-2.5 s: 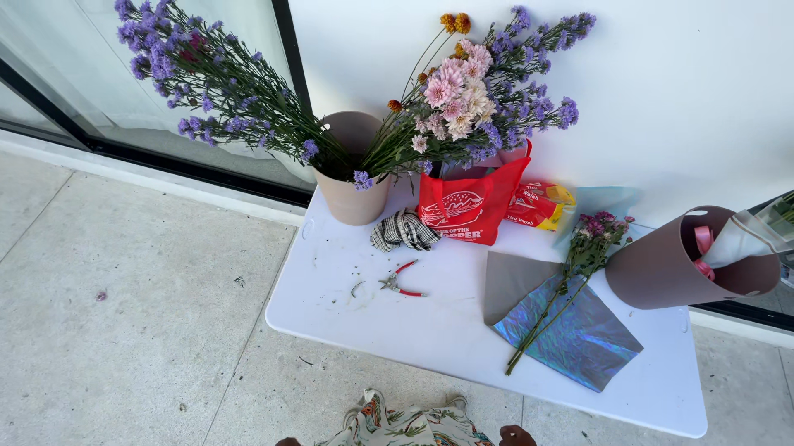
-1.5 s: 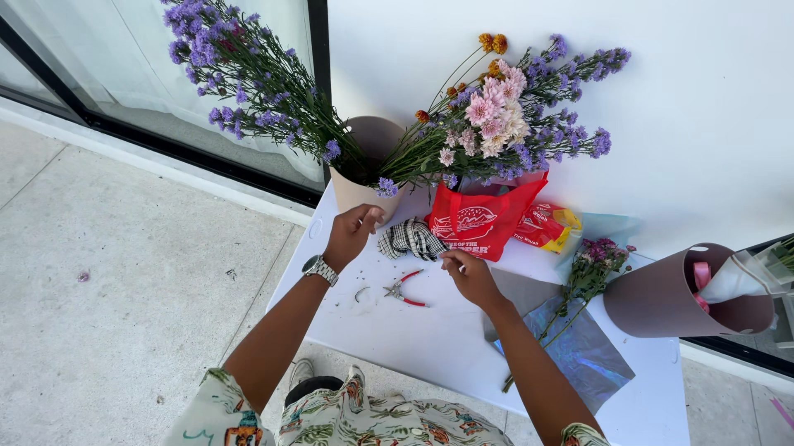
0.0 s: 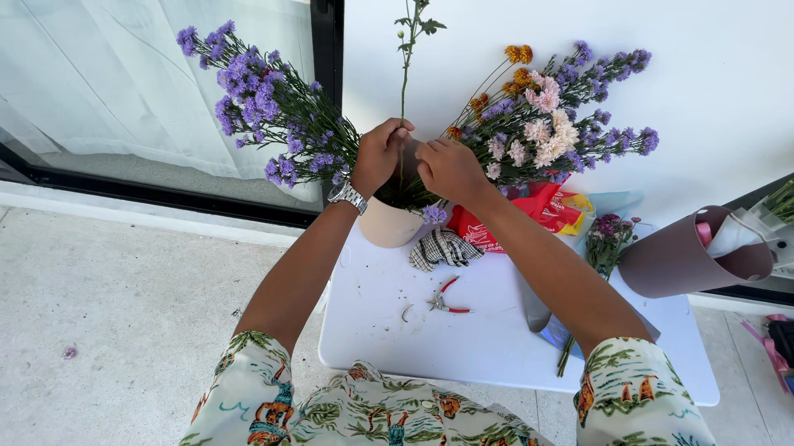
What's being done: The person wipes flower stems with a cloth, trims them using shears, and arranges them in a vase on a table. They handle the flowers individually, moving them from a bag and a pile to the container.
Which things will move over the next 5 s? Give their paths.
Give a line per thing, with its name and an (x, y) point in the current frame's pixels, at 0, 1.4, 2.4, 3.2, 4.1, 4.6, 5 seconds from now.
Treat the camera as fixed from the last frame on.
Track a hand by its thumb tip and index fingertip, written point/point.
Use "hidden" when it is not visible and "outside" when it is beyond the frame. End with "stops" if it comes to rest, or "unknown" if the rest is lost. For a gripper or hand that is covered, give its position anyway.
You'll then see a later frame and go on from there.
long-stemmed pink chrysanthemum: (406, 68) (250, 49) (201, 241) (217, 263) (232, 271) (274, 317) (252, 335)
left hand: (401, 126)/(412, 124) (399, 151)/(367, 189) (367, 177)/(372, 170) (364, 174)/(367, 165) (370, 197)/(373, 191) (376, 269)/(380, 263) (370, 286)/(376, 280)
right hand: (418, 159)/(419, 154) (404, 175)/(398, 169) (432, 168)/(450, 125) (421, 167)/(431, 126) (414, 202)/(414, 173) (428, 264)/(432, 239) (449, 267)/(448, 251)

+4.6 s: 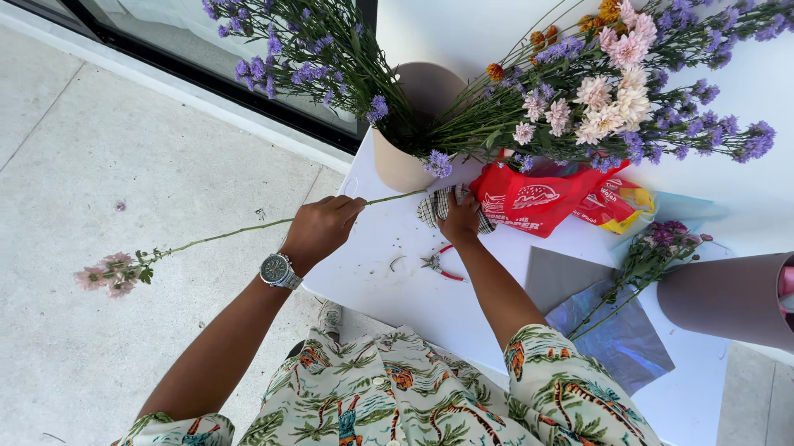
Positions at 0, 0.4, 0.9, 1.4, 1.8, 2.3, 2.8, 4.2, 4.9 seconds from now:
long-stemmed pink chrysanthemum: (233, 232) (206, 243) (260, 235) (239, 207) (207, 233) (214, 241) (229, 223) (203, 285) (244, 277)
black-and-white checkered cloth: (443, 207) (446, 219) (396, 260) (409, 265) (410, 258) (417, 257) (388, 253) (449, 200) (449, 200)
red-handled shears: (438, 261) (438, 261) hidden hidden hidden hidden hidden (439, 266) (418, 255)
left hand: (356, 211)/(363, 205) (345, 227)/(353, 222) (384, 251)/(387, 242) (376, 257)/(378, 251) (377, 253)/(376, 251) (368, 250)/(372, 249) (368, 255)/(362, 260) (329, 264)/(333, 261) (342, 257)/(346, 253)
right hand: (438, 219)/(450, 193) (451, 228)/(457, 211) (397, 299)/(408, 242) (427, 283)/(417, 248) (437, 273)/(416, 232) (448, 272)/(427, 220) (419, 269)/(405, 240) (449, 281)/(451, 251) (421, 266)/(423, 258)

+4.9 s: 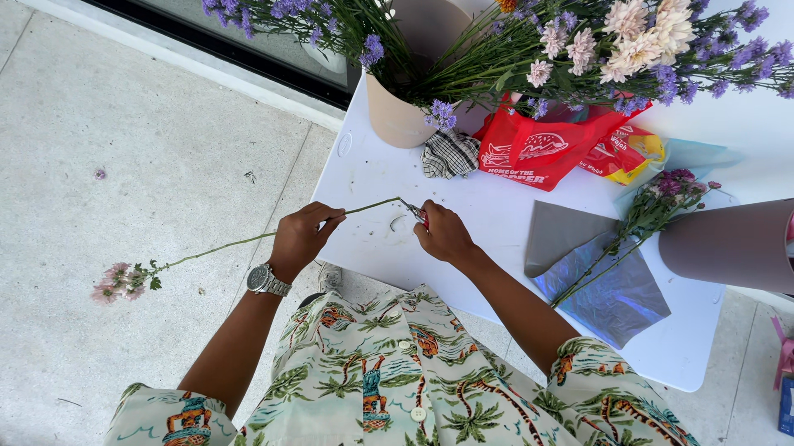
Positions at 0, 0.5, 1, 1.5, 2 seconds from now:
long-stemmed pink chrysanthemum: (236, 243) (247, 243) (250, 250) stops
right hand: (422, 224)/(423, 216) (426, 221)/(429, 209) (423, 220)/(434, 199) (420, 212)/(434, 195) (422, 214)/(436, 204)

